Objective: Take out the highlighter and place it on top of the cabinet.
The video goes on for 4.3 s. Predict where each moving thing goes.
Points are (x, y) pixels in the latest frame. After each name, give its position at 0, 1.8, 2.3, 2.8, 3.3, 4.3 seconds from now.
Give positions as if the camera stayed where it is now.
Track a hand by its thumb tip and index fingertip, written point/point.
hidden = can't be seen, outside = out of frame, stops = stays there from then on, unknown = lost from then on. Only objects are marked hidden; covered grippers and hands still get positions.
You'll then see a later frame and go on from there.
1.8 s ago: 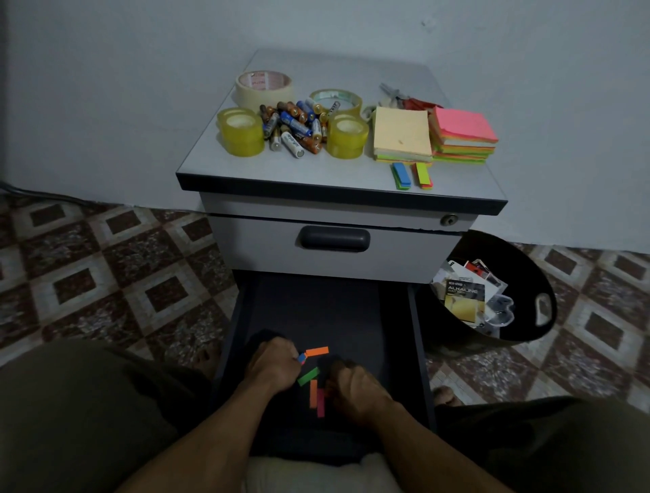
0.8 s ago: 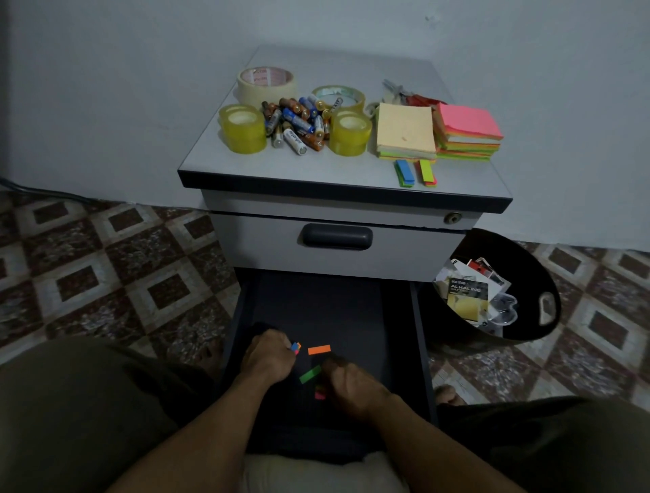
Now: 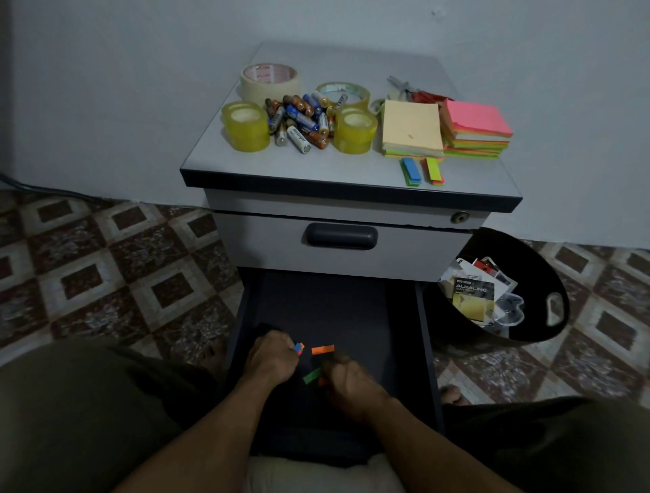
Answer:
blue-topped bunch of sticky tabs: (299, 349) (297, 348) (309, 353) stops
orange-topped bunch of sticky tabs: (322, 380) (339, 345) (343, 378) (338, 377) (338, 376) (338, 371)
left hand: (293, 347)/(294, 349) (294, 348)/(295, 352) (310, 354)/(307, 364) stops
right hand: (330, 372)/(319, 354) (343, 349)/(350, 340) (351, 343)/(348, 337) (327, 387)/(342, 343) (339, 378)/(346, 357) (337, 374)/(337, 359)

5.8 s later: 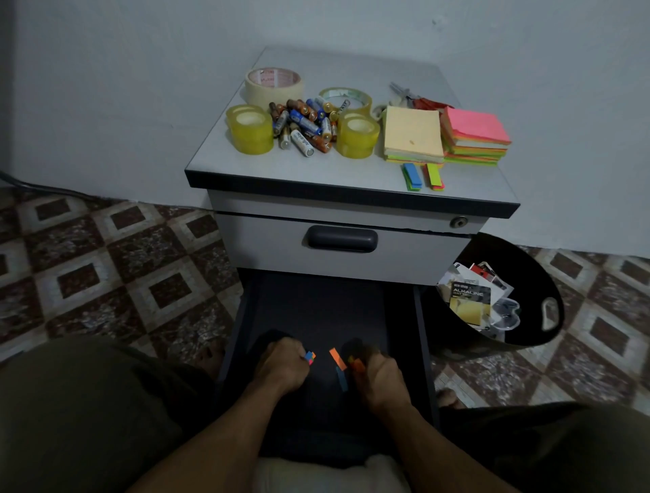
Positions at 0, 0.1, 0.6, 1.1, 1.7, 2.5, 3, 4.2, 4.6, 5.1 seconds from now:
blue-topped bunch of sticky tabs: (309, 358) (309, 358) (309, 358) (312, 354) (314, 357) (330, 363) (317, 352) (307, 345) (318, 347) (327, 343)
orange-topped bunch of sticky tabs: (356, 365) (356, 364) (350, 364) (354, 363) (346, 361) (341, 372) (336, 372) hidden (343, 358) (342, 350)
left hand: (303, 355)/(306, 358) (302, 356)/(305, 358) (302, 357)/(304, 363) (304, 355)/(306, 348) (308, 353)/(308, 357) (328, 356)/(326, 354) (314, 354)/(308, 353) (305, 352)/(306, 355) (320, 356)/(320, 353) (333, 346)/(331, 341)
right hand: (352, 367)/(358, 364) (351, 368)/(358, 365) (351, 363)/(352, 351) (349, 364)/(355, 353) (341, 367)/(342, 358) (339, 370)/(346, 366) (336, 371)/(346, 359) (335, 379)/(338, 361) (339, 368)/(341, 368) (336, 352)/(335, 351)

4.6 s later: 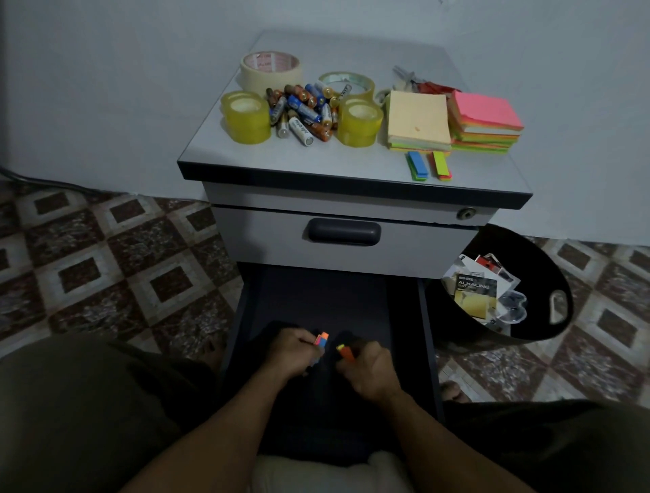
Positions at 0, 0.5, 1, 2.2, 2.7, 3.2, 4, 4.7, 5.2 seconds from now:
blue-topped bunch of sticky tabs: (320, 342) (329, 338) (322, 335) (318, 351) (327, 358) stops
left hand: (322, 351)/(322, 348) (335, 341)/(334, 336) (326, 335)/(325, 333) (315, 349)/(308, 352) (325, 356)/(319, 361) (327, 356)/(323, 358) (327, 351)/(328, 361) (318, 360)/(320, 369) (317, 357)/(318, 368)
right hand: (342, 363)/(344, 363) (338, 347)/(337, 347) (340, 344)/(339, 340) (340, 348)/(347, 351) (335, 359)/(334, 356) (329, 364)/(335, 359) (335, 355)/(338, 364) (340, 355)/(342, 364) (343, 354)/(342, 344)

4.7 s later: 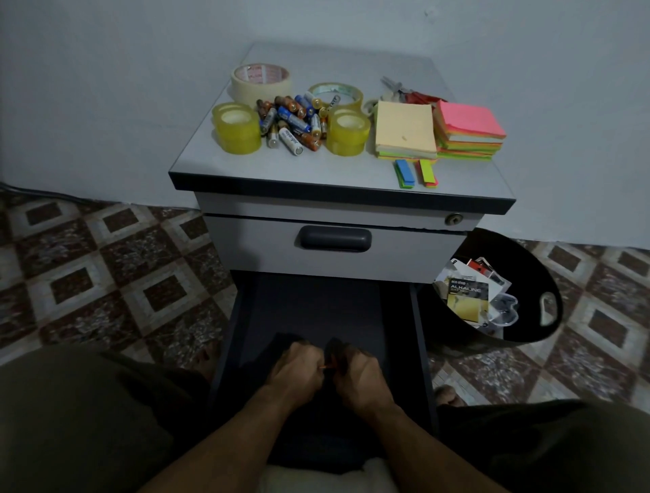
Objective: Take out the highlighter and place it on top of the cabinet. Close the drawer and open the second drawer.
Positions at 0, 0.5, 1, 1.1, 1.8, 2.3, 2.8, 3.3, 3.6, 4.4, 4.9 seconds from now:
blue-topped bunch of sticky tabs: (326, 367) (324, 364) (321, 345) (324, 335) (374, 200) (381, 165) (373, 177) (381, 173) stops
orange-topped bunch of sticky tabs: (335, 363) (338, 361) (339, 349) (340, 338) (423, 219) (451, 167) (448, 168) stops
left hand: (312, 367)/(314, 375) (311, 363)/(312, 375) (313, 355)/(320, 357) (317, 347)/(321, 346) (375, 217)/(366, 218) (386, 176)/(349, 159) (387, 172)/(365, 171) (380, 171)/(368, 170) (379, 171)/(369, 169) (360, 196)/(366, 195) (307, 424)/(307, 384)
right hand: (334, 362)/(336, 370) (337, 360)/(337, 350) (333, 351)/(345, 358) (340, 347)/(349, 348) (434, 240)/(445, 244) (450, 176)/(463, 176) (457, 177)/(470, 176) (457, 171)/(466, 172) (455, 168)/(466, 170) (475, 191)/(465, 203) (373, 417)/(370, 404)

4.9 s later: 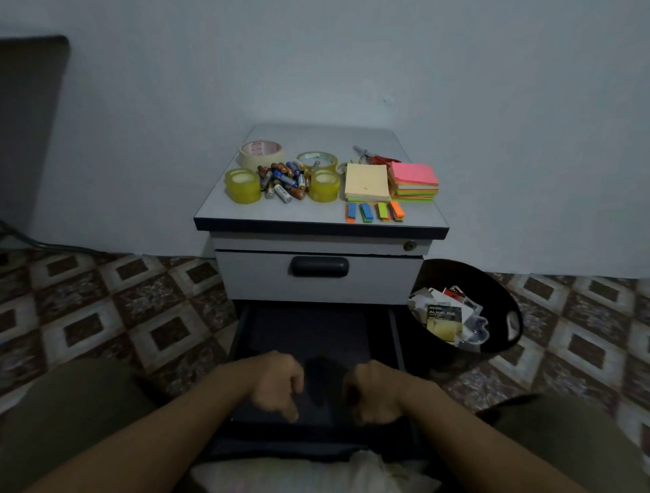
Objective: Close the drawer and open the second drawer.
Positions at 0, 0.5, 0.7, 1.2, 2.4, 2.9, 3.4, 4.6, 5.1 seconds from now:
grey drawer with dark interior: (317, 368) (317, 373) (317, 371) (318, 342) (316, 315) (316, 309) (317, 317) stops
grey drawer with cardboard compartments: (319, 276) (319, 276) (319, 276) (319, 276) (319, 276) (319, 276) (319, 276) (320, 290) (322, 289)
left hand: (299, 419)/(300, 391) (276, 458)/(290, 430) (284, 448)/(292, 428) (294, 360)/(274, 341) (227, 268)/(229, 284) (228, 265)/(223, 277) (269, 288)/(279, 297) (284, 261)/(293, 272) (290, 268)/(289, 271)
right hand: (355, 412)/(354, 404) (366, 453)/(380, 441) (367, 452)/(372, 432) (364, 361)/(372, 347) (396, 281)/(396, 297) (398, 280)/(393, 298) (376, 295)/(372, 301) (352, 274)/(347, 285) (348, 267)/(350, 271)

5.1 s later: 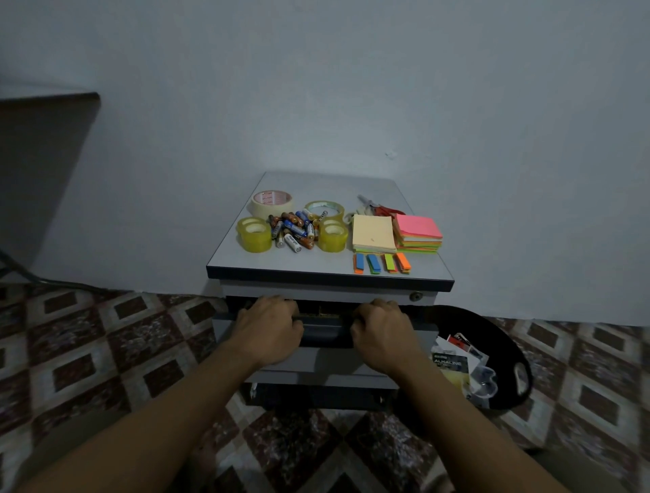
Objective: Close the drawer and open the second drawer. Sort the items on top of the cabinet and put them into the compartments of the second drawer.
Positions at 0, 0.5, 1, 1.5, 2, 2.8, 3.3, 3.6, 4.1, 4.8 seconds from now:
grey drawer with cardboard compartments: (326, 335) (324, 373) (320, 387) (319, 398) (315, 382) stops
small yellowish clear tape roll: (255, 233) (255, 233) (255, 233) (255, 233) (255, 233) (257, 226) (260, 227) (262, 220) (314, 275) (344, 334)
small yellowish clear tape roll: (333, 233) (333, 233) (333, 233) (333, 233) (333, 233) (333, 233) (331, 231) (332, 227) (360, 267) (371, 337)
left hand: (298, 318)/(297, 320) (297, 379)/(284, 393) (292, 432)/(285, 437) (288, 466)/(282, 472) (318, 386)/(303, 399) (272, 236)/(252, 209) (273, 233)/(254, 212) (276, 222)/(256, 202) (331, 280)/(316, 270) (351, 337)/(350, 335)
right hand: (356, 318)/(357, 321) (361, 378)/(373, 394) (351, 434)/(368, 441) (349, 460)/(367, 468) (343, 402)/(349, 406) (345, 229)/(347, 224) (325, 232)/(339, 216) (330, 223)/(342, 209) (349, 268)/(365, 259) (371, 342)/(372, 339)

